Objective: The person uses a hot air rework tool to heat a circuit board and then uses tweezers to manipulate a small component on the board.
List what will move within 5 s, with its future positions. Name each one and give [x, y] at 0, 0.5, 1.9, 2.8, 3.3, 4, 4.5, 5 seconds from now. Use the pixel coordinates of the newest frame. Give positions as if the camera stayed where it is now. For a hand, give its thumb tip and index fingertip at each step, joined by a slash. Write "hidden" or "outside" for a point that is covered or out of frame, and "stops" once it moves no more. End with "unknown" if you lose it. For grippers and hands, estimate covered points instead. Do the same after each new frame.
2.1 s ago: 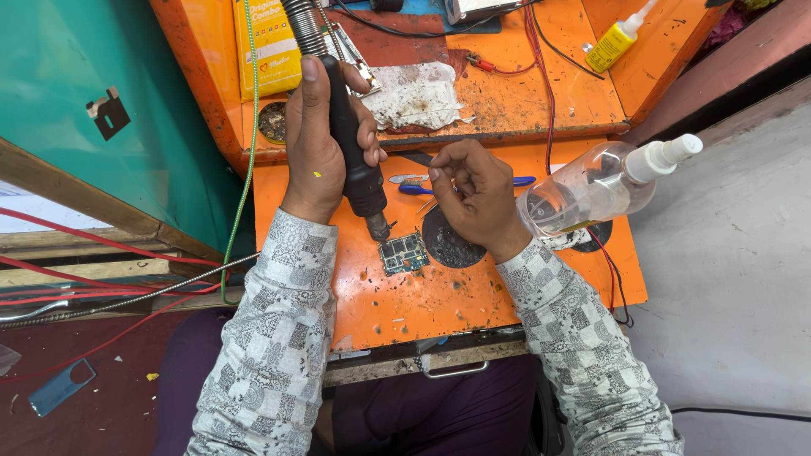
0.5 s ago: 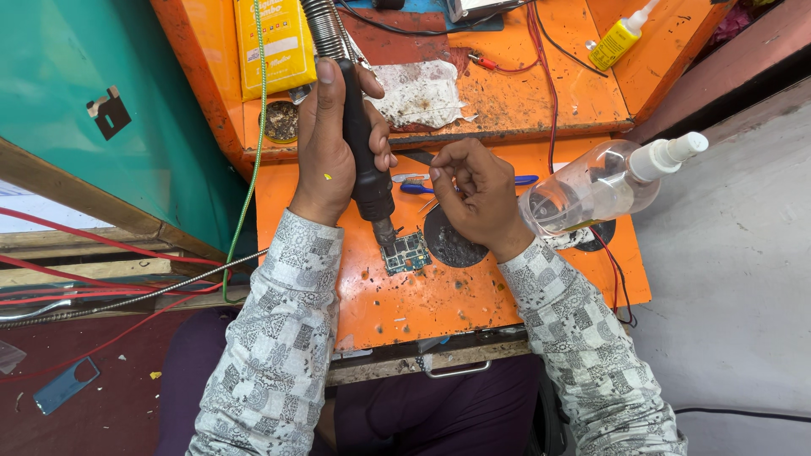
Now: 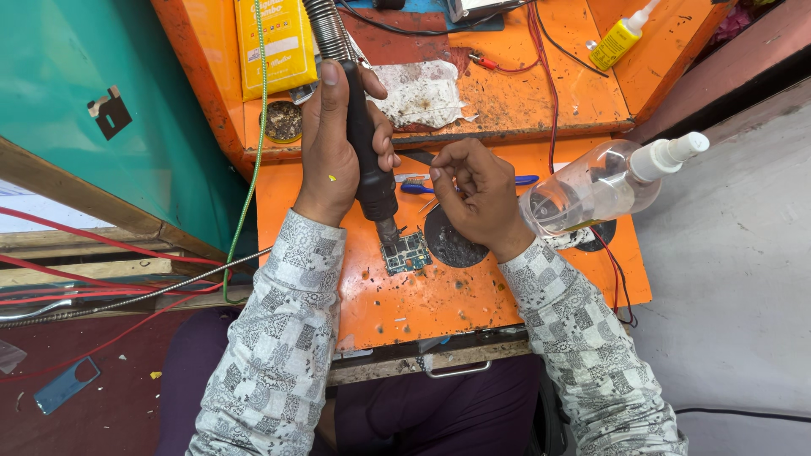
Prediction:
metal tweezers: hidden hidden hidden [465, 173] [442, 182] [455, 200] [466, 215] [500, 170]
blue toothbrush: [468, 184] [468, 184] [468, 184] [468, 184] [468, 177] [492, 141] stops
left hand: [323, 71]/[379, 96] [317, 71]/[373, 94] [296, 57]/[359, 86] [300, 61]/[361, 87] [307, 61]/[369, 91] [302, 59]/[366, 89] [314, 71]/[372, 94] [313, 74]/[374, 91]
right hand: [435, 169]/[440, 162] [436, 171]/[441, 162] [436, 170]/[442, 164] [448, 210]/[431, 197] [435, 192]/[433, 176] [450, 169]/[451, 157] [490, 178]/[479, 165] [458, 167]/[454, 150]

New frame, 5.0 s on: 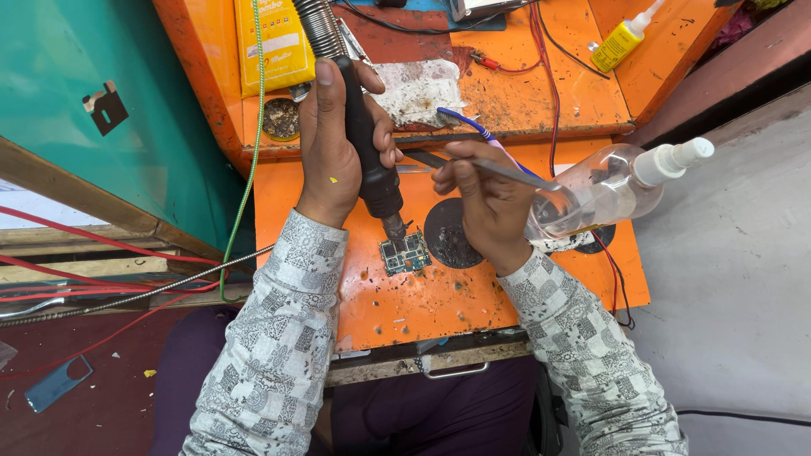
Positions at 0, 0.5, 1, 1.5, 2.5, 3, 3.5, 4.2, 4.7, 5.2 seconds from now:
black hot air rework gun: [365, 149] [367, 148] [349, 142] [352, 142] [365, 148] [367, 151] [364, 146] [358, 143] [360, 145] [371, 151]
metal tweezers: [501, 171] [479, 160] [464, 167] [463, 169] stops
left hand: [314, 71]/[375, 90] [314, 72]/[374, 91] [295, 57]/[356, 85] [301, 63]/[362, 87] [314, 64]/[376, 92] [317, 73]/[375, 91] [311, 71]/[368, 90] [307, 69]/[361, 87] [309, 70]/[366, 88] [319, 75]/[376, 94]
right hand: [458, 168]/[454, 150] [438, 164]/[439, 154] [427, 172]/[436, 161] [423, 179]/[433, 167] stops

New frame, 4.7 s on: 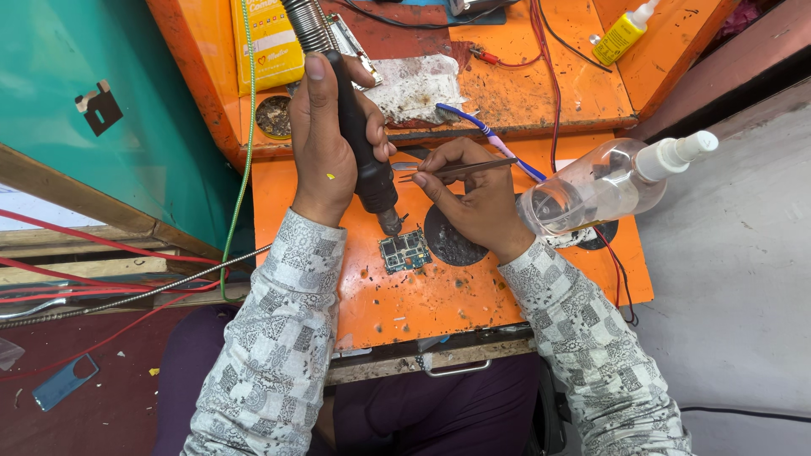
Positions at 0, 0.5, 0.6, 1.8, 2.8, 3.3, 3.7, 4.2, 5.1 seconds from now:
black hot air rework gun: [359, 142] [369, 148] [369, 148] [374, 149] [379, 148] [384, 152] [387, 152] [385, 152] [376, 151]
metal tweezers: [459, 170] [459, 170] [459, 171] [463, 163] [471, 154] stops
left hand: [305, 67]/[364, 85] [316, 72]/[374, 90] [317, 72]/[374, 90] [323, 78]/[380, 91] [329, 80]/[383, 91] [335, 80]/[388, 92] [339, 82]/[392, 95] [338, 80]/[393, 96] [332, 67]/[387, 94]
right hand: [421, 179]/[431, 168] [419, 180]/[430, 169] [420, 181]/[430, 170] [426, 169]/[438, 156] [439, 155]/[452, 145] stops

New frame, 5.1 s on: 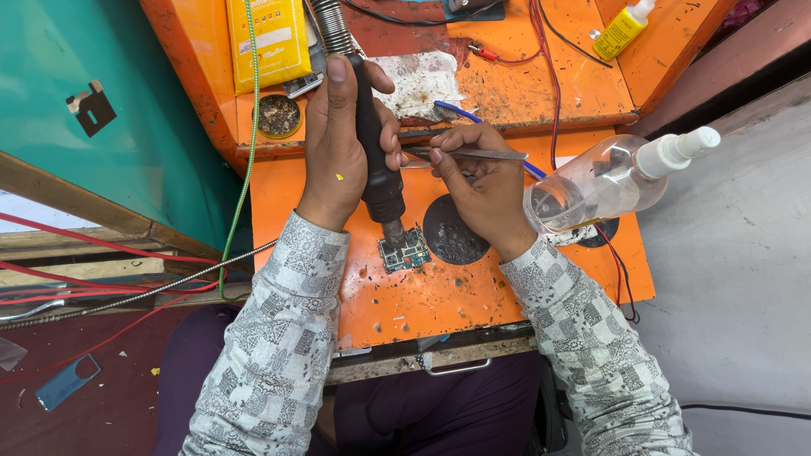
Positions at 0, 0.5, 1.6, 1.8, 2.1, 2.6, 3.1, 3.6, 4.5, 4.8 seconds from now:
black hot air rework gun: [374, 149] [375, 150] [364, 145] stops
left hand: [329, 65]/[385, 91] [337, 67]/[390, 95] [321, 53]/[373, 88] [314, 53]/[370, 87] [312, 53]/[367, 86] [309, 62]/[364, 84] stops

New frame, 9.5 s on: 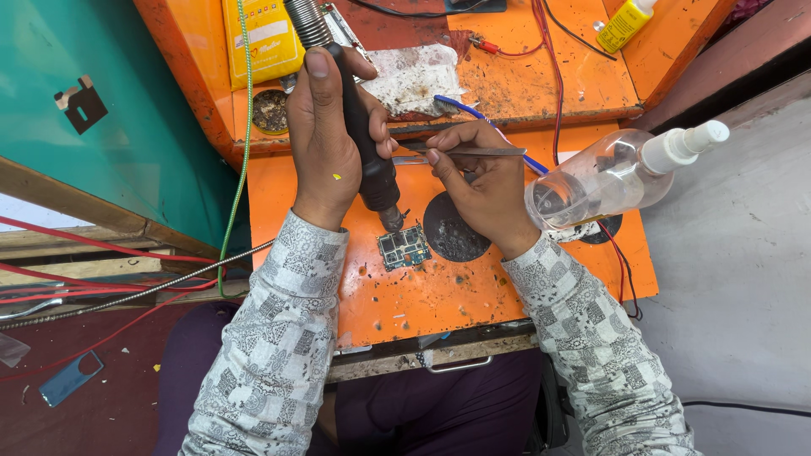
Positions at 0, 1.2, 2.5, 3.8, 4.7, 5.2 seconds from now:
metal tweezers: [465, 151] [464, 152] [464, 152] [442, 180] stops
left hand: [308, 64]/[367, 77] [318, 65]/[379, 82] [314, 67]/[372, 80] [289, 58]/[352, 73] [295, 61]/[356, 74] unknown
right hand: [432, 155]/[443, 142] [432, 156]/[443, 144] [431, 156]/[442, 144] [411, 206]/[417, 193] [422, 197]/[429, 178] [419, 203]/[426, 187]

